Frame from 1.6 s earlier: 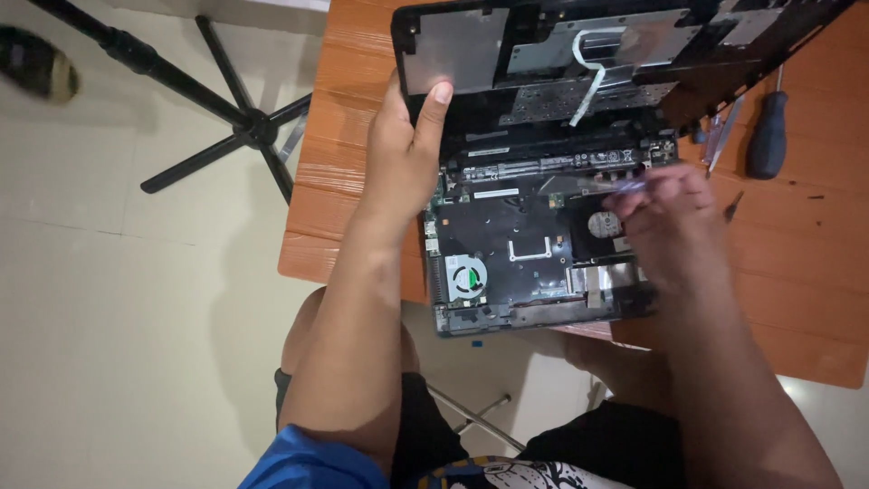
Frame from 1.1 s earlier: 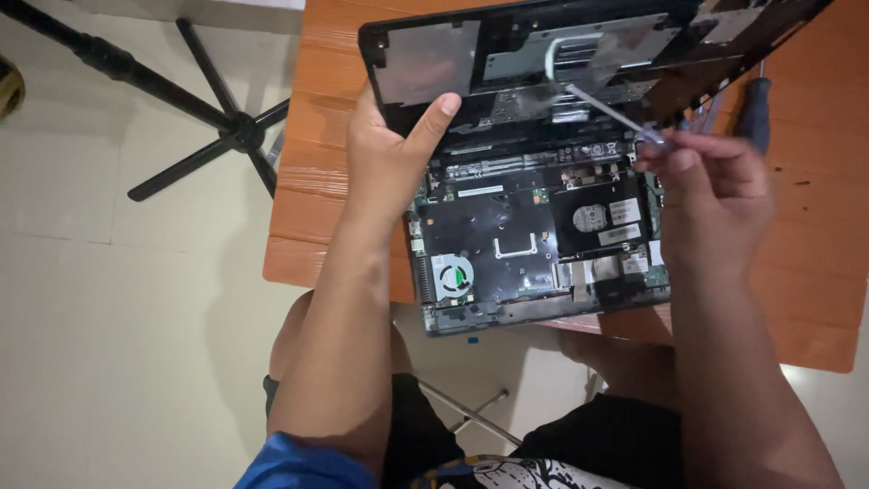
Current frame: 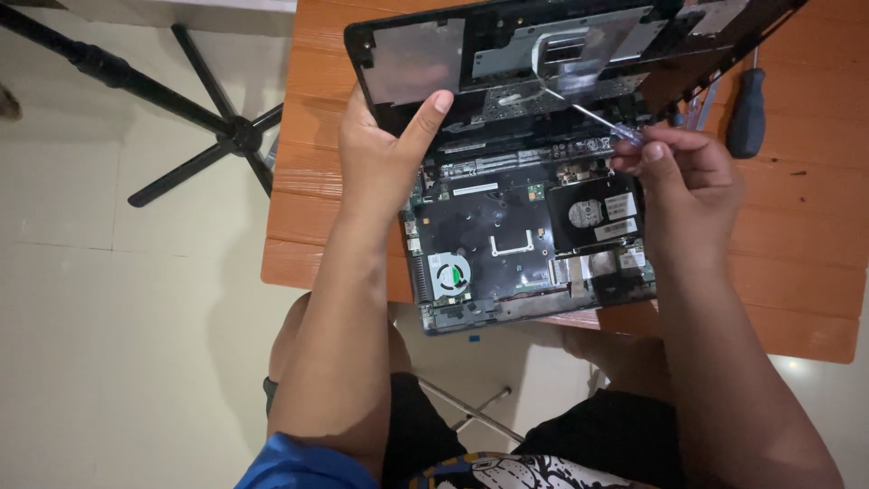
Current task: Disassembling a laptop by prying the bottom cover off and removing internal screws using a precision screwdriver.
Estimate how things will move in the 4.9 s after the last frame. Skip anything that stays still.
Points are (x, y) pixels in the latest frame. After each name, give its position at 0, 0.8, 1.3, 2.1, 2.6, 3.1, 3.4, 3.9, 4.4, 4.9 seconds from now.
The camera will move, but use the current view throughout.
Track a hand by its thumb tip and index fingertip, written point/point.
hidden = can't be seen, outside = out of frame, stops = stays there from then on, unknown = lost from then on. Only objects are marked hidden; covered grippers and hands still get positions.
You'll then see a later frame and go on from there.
small screwdriver with clear purple handle: (602, 121) (635, 90) (591, 159) (561, 190) (557, 191) (559, 183) (558, 183) (554, 180) (544, 174) (541, 175)
black laptop keyboard cover panel: (554, 71) (551, 72) (541, 70) (532, 73) (530, 74) (527, 69) stops
left hand: (444, 95)/(418, 74) (446, 97)/(418, 73) (410, 84)/(414, 69) (382, 72)/(381, 121) (380, 74)/(398, 116) (392, 97)/(388, 72) (400, 166)/(390, 142) (398, 162)/(387, 161) (439, 174)/(399, 140) (430, 162)/(403, 150)
right hand: (652, 141)/(651, 139) (671, 136)/(674, 110) (624, 159)/(617, 152) (593, 176)/(588, 182) (591, 174)/(586, 180) (595, 169)/(589, 174) (595, 167)/(589, 172) (590, 169)/(579, 169) (575, 173)/(564, 166) (574, 175)/(562, 168)

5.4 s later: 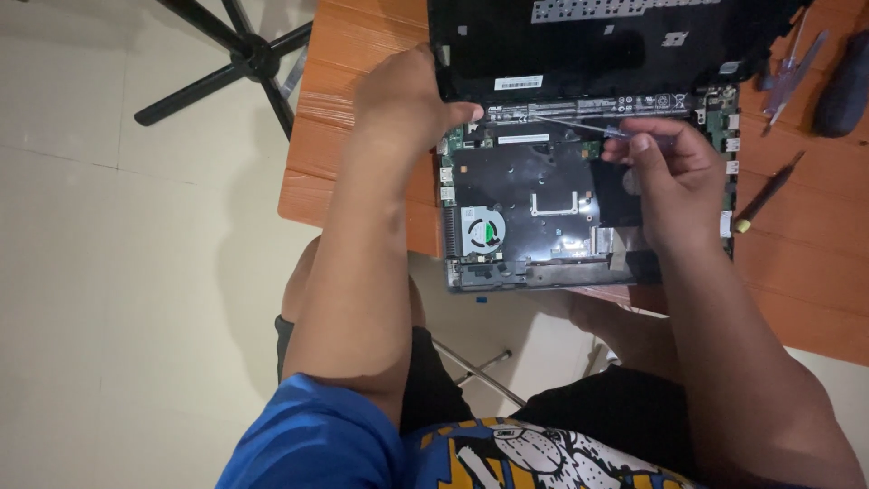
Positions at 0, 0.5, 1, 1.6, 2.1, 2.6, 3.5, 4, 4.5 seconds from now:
small screwdriver with clear purple handle: (604, 130) (603, 132) (601, 141) (620, 164) (628, 151) (627, 147) (637, 143) (634, 142) (619, 141)
left hand: (482, 112)/(443, 87) (480, 115)/(444, 84) (479, 117)/(435, 90) (483, 114)/(458, 93) (480, 114)/(451, 104) (486, 122)/(433, 98) (477, 113)/(441, 74) stops
right hand: (635, 135)/(627, 125) (625, 143)/(627, 128) (617, 145)/(617, 129) (641, 141)/(633, 156) (676, 120)/(646, 140) (679, 115)/(649, 135) (689, 114)/(665, 127) (685, 116)/(668, 126) (658, 123)/(648, 118)

